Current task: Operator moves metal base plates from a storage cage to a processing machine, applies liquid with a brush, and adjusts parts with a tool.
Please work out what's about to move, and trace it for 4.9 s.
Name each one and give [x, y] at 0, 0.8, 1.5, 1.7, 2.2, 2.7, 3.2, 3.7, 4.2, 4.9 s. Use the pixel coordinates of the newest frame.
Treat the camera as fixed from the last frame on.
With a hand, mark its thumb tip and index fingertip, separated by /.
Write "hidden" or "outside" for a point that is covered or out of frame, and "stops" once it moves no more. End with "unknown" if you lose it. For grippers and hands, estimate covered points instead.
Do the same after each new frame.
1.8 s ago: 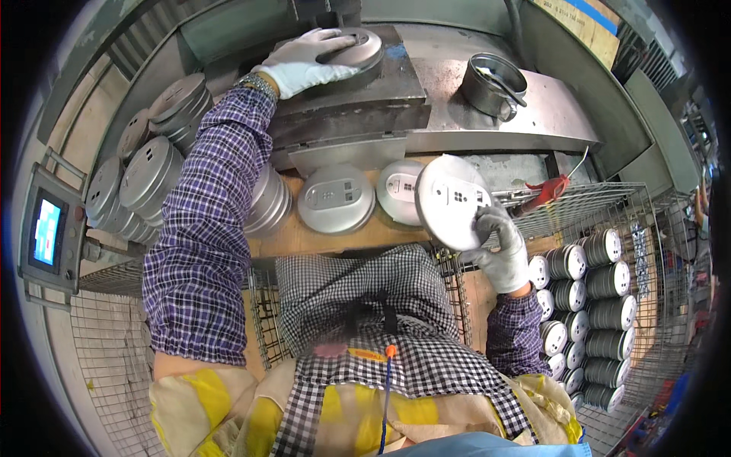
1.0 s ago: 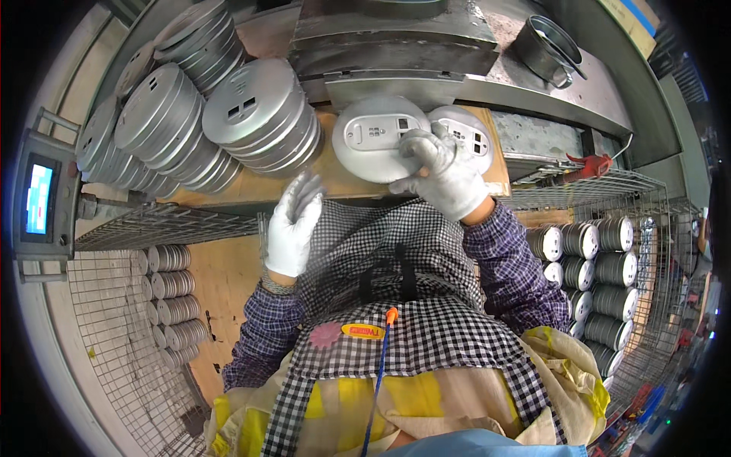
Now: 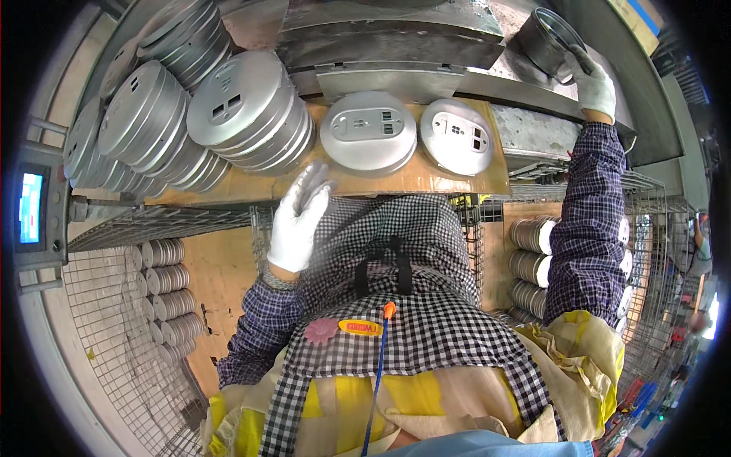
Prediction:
dark-handled brush: [564, 45] outside outside outside outside [551, 9] [600, 101] [598, 90] [567, 46] [568, 48]
left hand: [320, 190]/[315, 163] [348, 181]/[326, 149] [258, 214]/[236, 177] [249, 186]/[227, 145] [234, 210]/[219, 175] [228, 198]/[197, 163] [228, 157]/[212, 118] [282, 71]/[224, 79] [264, 106]/[244, 84] [260, 135]/[244, 84]
right hand: [566, 59]/[570, 52] [578, 16]/[576, 5] [587, 22]/[583, 11] outside outside [589, 53]/[591, 40] [626, 146]/[626, 134] [618, 128]/[617, 119] [569, 59]/[574, 47] [594, 152]/[606, 156]

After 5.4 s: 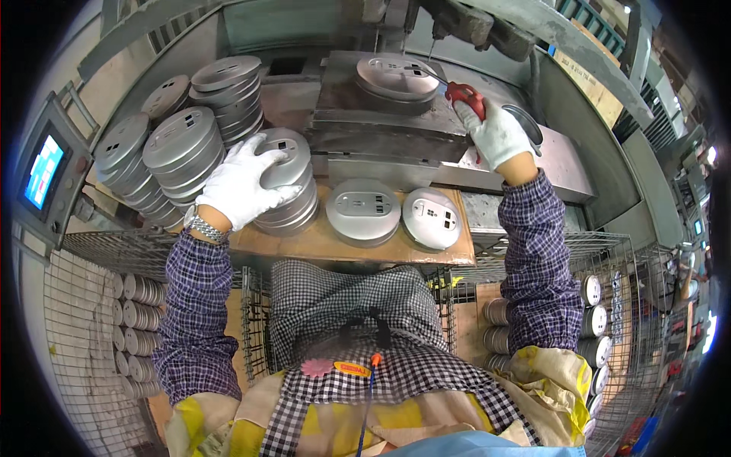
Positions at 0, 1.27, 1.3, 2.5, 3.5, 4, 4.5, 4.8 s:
oval silver metal base plate: [397, 75] [397, 73] [397, 73] [536, 217] [434, 204] [366, 205] stops
oval silver metal base plate: [273, 159] [270, 159] [269, 158] [401, 74] stops
dark-handled brush: [526, 136] [526, 136] [526, 136] [526, 136] [526, 136] [526, 136] [526, 136] [533, 118]
red air blow gun: [465, 97] [552, 231] stops
left hand: [285, 192]/[279, 154] [283, 189]/[273, 157] [281, 188]/[272, 156] [421, 95]/[406, 68] [368, 130]/[363, 102] [293, 246]/[290, 226] [302, 260]/[304, 247] [307, 270]/[306, 256]
right hand: [459, 108]/[475, 112] [427, 105]/[440, 80] [413, 101]/[426, 77] [554, 263]/[544, 233] [459, 249]/[461, 212] [367, 246]/[382, 218] [526, 170]/[553, 154] [542, 131]/[547, 123]

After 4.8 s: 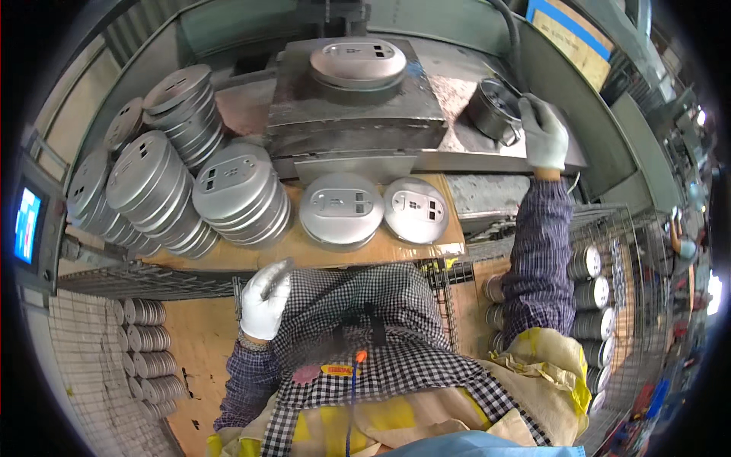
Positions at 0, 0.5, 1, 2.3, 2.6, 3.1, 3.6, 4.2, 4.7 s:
dark-handled brush: [511, 89] [426, 38] [480, 144] [510, 102] [509, 115] stops
red air blow gun: [541, 214] [541, 214] [541, 214] [541, 214] [542, 213] [544, 212] [422, 73] [551, 174] [538, 215]
left hand: [285, 279]/[283, 266] [306, 291]/[302, 272] [238, 217]/[209, 189] [250, 208]/[230, 146] [245, 239]/[245, 172] [256, 200]/[222, 174] [261, 198]/[229, 170] stops
right hand: [522, 103]/[527, 94] [457, 53]/[462, 49] [525, 172]/[520, 162] [528, 106]/[529, 103] [518, 128]/[535, 114] [533, 203]/[552, 200] [401, 81]/[425, 85] [535, 164]/[544, 148] [425, 111]/[437, 89]

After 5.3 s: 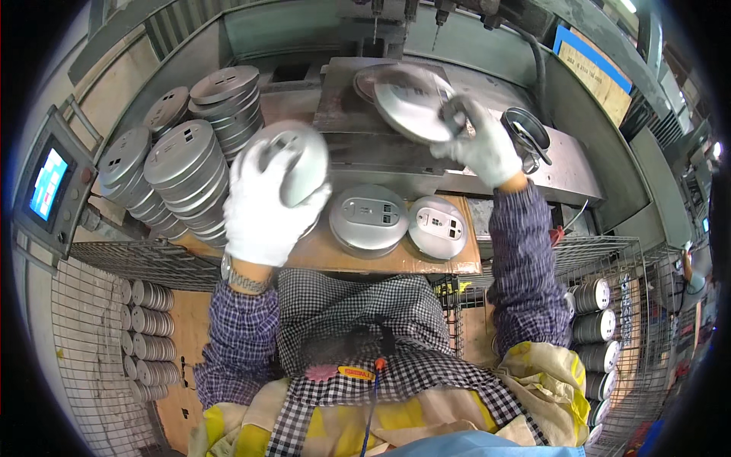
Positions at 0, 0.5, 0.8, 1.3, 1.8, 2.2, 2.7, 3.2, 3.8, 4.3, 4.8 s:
oval silver metal base plate: [417, 103] [530, 226] [520, 230] [474, 214] [475, 227] [375, 214] [366, 213] stops
oval silver metal base plate: [283, 163] [404, 76] [402, 84] [399, 83] stops
dark-handled brush: [532, 144] [532, 144] [532, 144] [532, 144] [532, 144] [532, 144] [532, 144] [533, 117] [493, 88] [540, 154] [539, 130]
left hand: [314, 187]/[287, 149] [434, 98]/[412, 67] [407, 105]/[409, 74] [396, 111]/[409, 77] [394, 115]/[405, 71] [339, 186]/[343, 146] [244, 260]/[227, 231] [257, 267]/[246, 242] [273, 277]/[261, 249] [280, 213]/[254, 181] [283, 206]/[253, 192]
right hand: [436, 152]/[449, 119] [514, 277]/[543, 255] [506, 281]/[533, 258] [469, 277]/[495, 244] [473, 286]/[499, 255] [391, 256]/[398, 222] [537, 169]/[572, 148] [551, 137]/[552, 129] [522, 110]/[524, 99] [563, 176]/[565, 165] [548, 154]/[553, 143]

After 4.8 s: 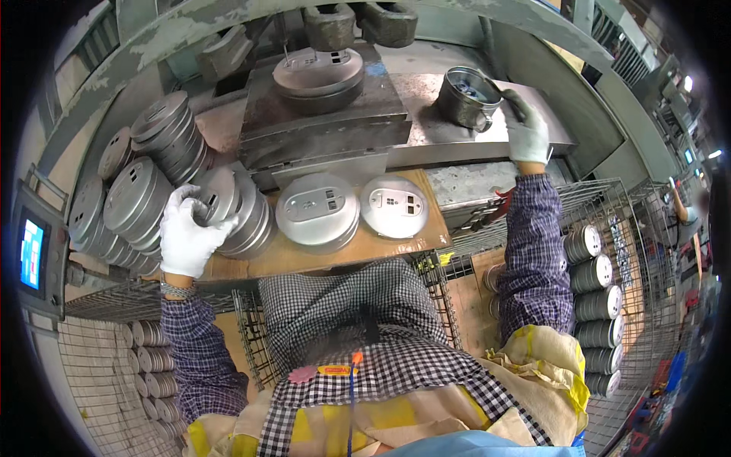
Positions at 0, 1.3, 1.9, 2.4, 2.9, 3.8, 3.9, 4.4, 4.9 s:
oval silver metal base plate: [318, 71] [318, 71] [318, 71] [318, 71] [320, 68] [480, 186] [497, 199] [450, 194] [328, 205]
oval silver metal base plate: [212, 200] [226, 202] [227, 201] [229, 206] [216, 206] [319, 61] [324, 59] [328, 66] [317, 71]
dark-handled brush: [487, 83] hidden hidden [475, 97] stops
red air blow gun: [503, 203] [394, 74] [383, 54] [545, 190] [529, 192] stops
left hand: [232, 221]/[203, 214] [256, 222]/[235, 196] [248, 231]/[233, 197] [251, 235]/[237, 198] [237, 238]/[219, 207] [346, 79]/[328, 55] [351, 72]/[331, 49] [337, 92]/[331, 56] [268, 172]/[266, 143]
right hand: [502, 106]/[505, 94] [390, 86]/[406, 88] [372, 60]/[396, 74] [535, 181]/[544, 174] [349, 88]/[360, 52] [480, 245]/[505, 218] [490, 256]/[517, 228] [455, 253]/[476, 220] [359, 250]/[360, 220]

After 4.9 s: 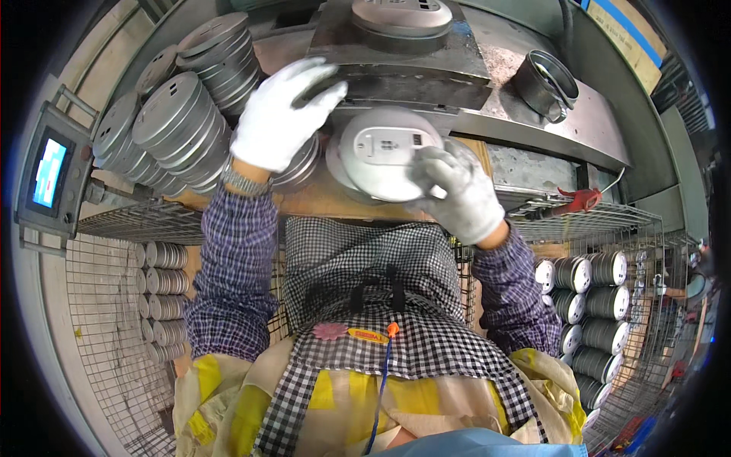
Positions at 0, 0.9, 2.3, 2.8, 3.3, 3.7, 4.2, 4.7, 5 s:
dark-handled brush: [555, 88] [531, 38] [581, 104] [560, 88] stops
red air blow gun: [581, 200] hidden hidden hidden [594, 172] [487, 35] [477, 18] [594, 195] [591, 196]
left hand: [333, 103]/[337, 71] [230, 200]/[225, 181] [299, 151]/[255, 118] [305, 155]/[263, 121] [307, 167]/[276, 124] [314, 158]/[278, 124] [310, 156]/[276, 123] [302, 166]/[281, 127] [308, 156]/[278, 125]
right hand: [412, 210]/[422, 177] [558, 62]/[558, 52] [585, 131]/[590, 123] [591, 150]/[620, 155] [578, 162]/[589, 153] [475, 49]/[505, 67] [461, 28]/[477, 43] [581, 184]/[597, 188] [480, 67]/[497, 42]

